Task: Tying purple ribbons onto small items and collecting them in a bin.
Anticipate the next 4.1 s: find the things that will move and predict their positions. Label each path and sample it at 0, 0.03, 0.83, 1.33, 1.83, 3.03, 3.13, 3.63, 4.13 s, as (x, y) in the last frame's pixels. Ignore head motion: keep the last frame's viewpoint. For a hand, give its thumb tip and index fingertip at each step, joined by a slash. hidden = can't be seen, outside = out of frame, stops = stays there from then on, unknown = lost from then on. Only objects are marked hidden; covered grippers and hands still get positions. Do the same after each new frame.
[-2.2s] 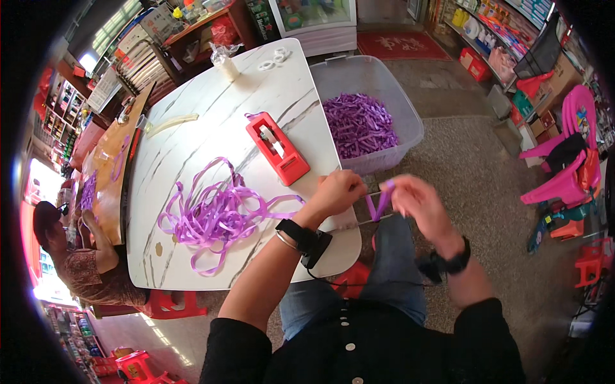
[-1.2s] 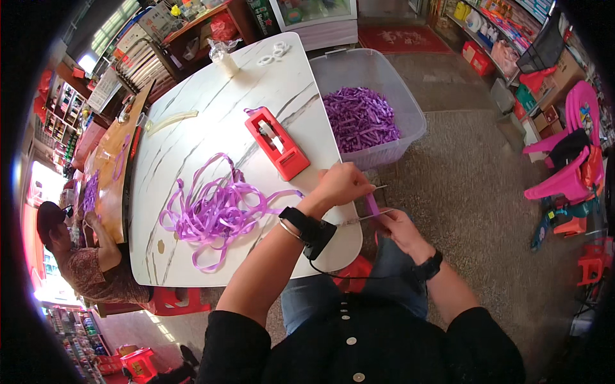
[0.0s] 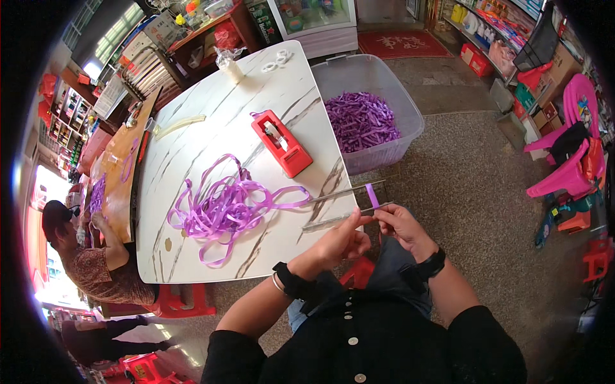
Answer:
small piece of clear tape: hidden hidden hidden hidden (284, 140) (304, 161) (313, 162) (371, 190) hidden
left hand: (354, 207)/(373, 222) (355, 207)/(373, 221) (342, 201)/(380, 215) (343, 201)/(377, 216) (346, 201)/(385, 212) (341, 201)/(377, 219) (342, 201)/(380, 217) stops
right hand: (377, 212)/(375, 216) (377, 212)/(375, 216) (378, 212)/(378, 216) (394, 197)/(395, 208) (287, 139)/(293, 145) (310, 164)/(318, 160) (316, 164)/(324, 158) (372, 192)/(381, 190) (377, 198)/(382, 188)

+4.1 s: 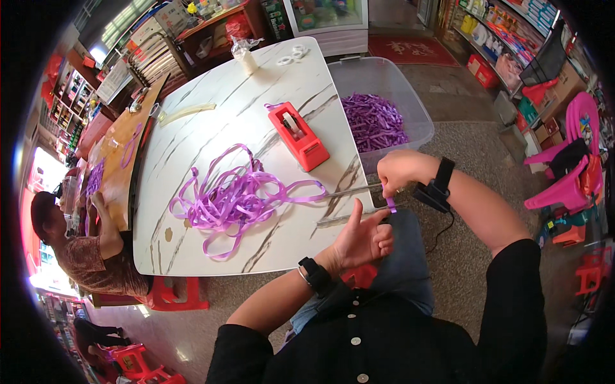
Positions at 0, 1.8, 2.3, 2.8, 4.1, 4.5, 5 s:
purple ribbon loop: (391, 204) (388, 198) (388, 197) (388, 198) (391, 196) (403, 196) (395, 191)
left hand: (357, 197)/(395, 214) (356, 199)/(399, 211) (357, 198)/(397, 211) (357, 198)/(399, 211) (364, 197)/(397, 212) (375, 195)/(403, 210) (376, 196)/(399, 215)
right hand: (389, 197)/(395, 188) (392, 190)/(389, 197) (391, 190)/(389, 197) (378, 198)/(372, 201) (388, 188)/(391, 197) (405, 186)/(399, 192) (401, 192)/(391, 198)

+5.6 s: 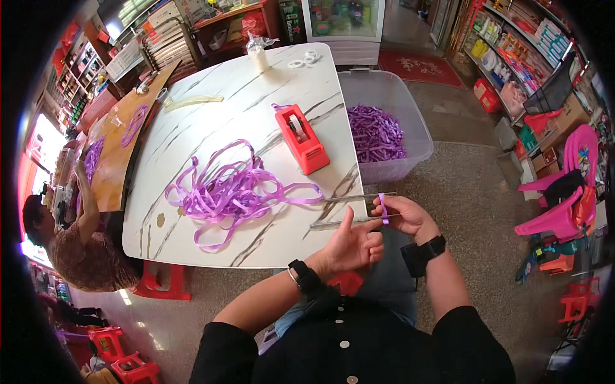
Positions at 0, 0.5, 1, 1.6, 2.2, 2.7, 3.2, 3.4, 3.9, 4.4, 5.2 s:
purple ribbon loop: (383, 208) (417, 201) (343, 94) hidden hidden hidden hidden hidden hidden hidden hidden
purple ribbon loop: (301, 188) (301, 188) (301, 188) (291, 192) (310, 170) (454, 202) (349, 267) (360, 246) (336, 245) (369, 248) (386, 221)
left hand: (349, 204)/(393, 223) (351, 204)/(392, 222) (335, 206)/(360, 228) (260, 203)/(268, 219) (239, 189)/(259, 181) (245, 197)/(254, 194) (354, 242)/(362, 243) (334, 239)/(334, 247) (315, 246)/(313, 250) (323, 260)/(329, 229) (396, 218)/(396, 228)
right hand: (384, 197)/(376, 203) (416, 191)/(410, 194) (340, 95)/(342, 98) (308, 200)/(310, 189) (377, 141)/(377, 146) (531, 148)/(533, 130) (365, 236)/(357, 237) (378, 231)/(361, 233) (370, 247)/(362, 248) (403, 227)/(403, 217) (419, 219)/(418, 212)

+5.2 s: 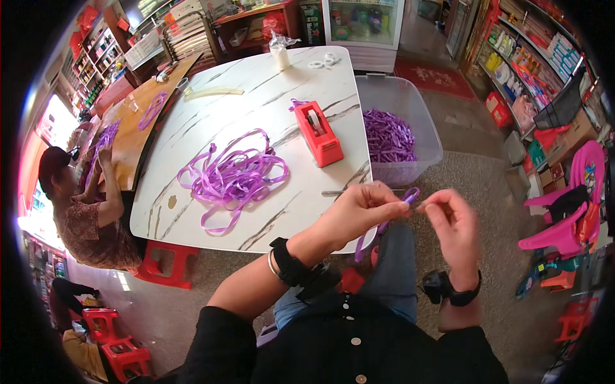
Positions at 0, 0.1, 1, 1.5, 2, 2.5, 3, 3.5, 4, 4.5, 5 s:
purple ribbon loop: (396, 211) (415, 195) (402, 207) (378, 207) (396, 210) (384, 206) (375, 192) (426, 213) (427, 252) (414, 245) (395, 197)
left hand: (405, 209)/(405, 219) (415, 208)/(413, 207) (416, 163)/(425, 179) (326, 189)/(325, 209) (324, 230)/(322, 234) (339, 221)/(340, 218) (332, 212)/(332, 208) (395, 205)/(389, 224) (444, 237)/(429, 246) (404, 188)/(407, 185) (381, 184)/(378, 182)
right hand: (427, 211)/(426, 205) (414, 216)/(411, 208) (383, 257)/(372, 255) (427, 236)/(426, 230) (451, 208)/(463, 180) (395, 242)/(413, 158) (353, 202)/(351, 193) (430, 239)/(432, 189) (478, 230)/(455, 227) (440, 218)/(433, 228) (395, 205)/(389, 207)

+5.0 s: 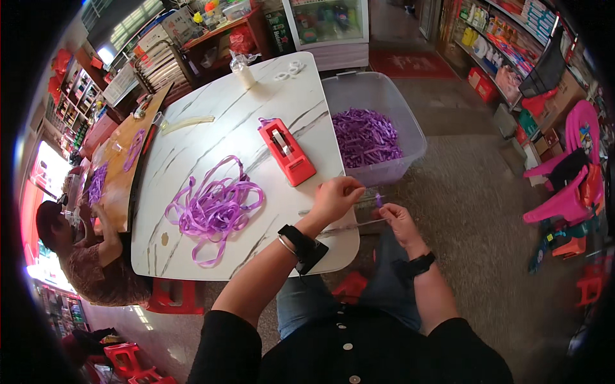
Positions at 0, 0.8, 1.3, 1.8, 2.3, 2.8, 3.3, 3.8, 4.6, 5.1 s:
purple ribbon loop: (379, 203) (369, 210) (375, 236) (386, 263) (384, 265) (391, 268) (390, 180) (361, 177) (372, 231) (381, 237)
left hand: (361, 192)/(358, 190) (369, 202)/(364, 198) (367, 201)/(363, 199) (368, 197)/(363, 194) (367, 194)/(363, 192) (367, 195)/(363, 194) (369, 199)/(366, 199) (361, 193)/(357, 193) (367, 199)/(363, 196) (368, 198)/(362, 197)
right hand: (380, 210)/(374, 213) (373, 213)/(367, 217) (385, 268)/(380, 271) (395, 332)/(391, 329) (392, 334)/(389, 331) (406, 341)/(400, 336) (413, 142)/(392, 148) (352, 132)/(345, 138) (381, 257)/(373, 263) (401, 270)/(388, 275)

